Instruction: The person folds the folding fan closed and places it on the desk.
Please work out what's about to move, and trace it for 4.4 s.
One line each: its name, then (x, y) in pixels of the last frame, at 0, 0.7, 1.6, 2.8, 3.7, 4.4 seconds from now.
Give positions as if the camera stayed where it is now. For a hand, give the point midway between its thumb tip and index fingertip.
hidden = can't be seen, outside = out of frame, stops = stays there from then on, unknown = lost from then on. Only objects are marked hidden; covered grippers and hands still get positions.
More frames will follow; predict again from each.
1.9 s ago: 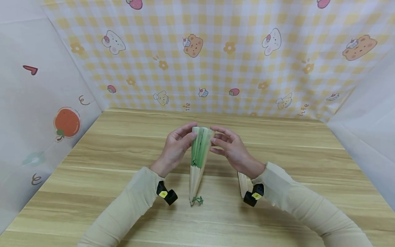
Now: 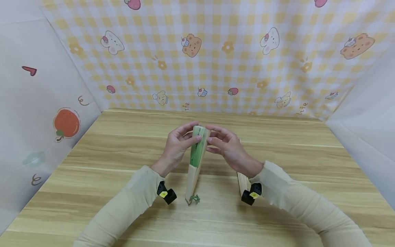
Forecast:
left hand: (196, 130) (196, 131) (192, 127) (192, 131) (191, 137) (190, 137)
right hand: (205, 133) (205, 133) (196, 127) (197, 130) (198, 136) (200, 136)

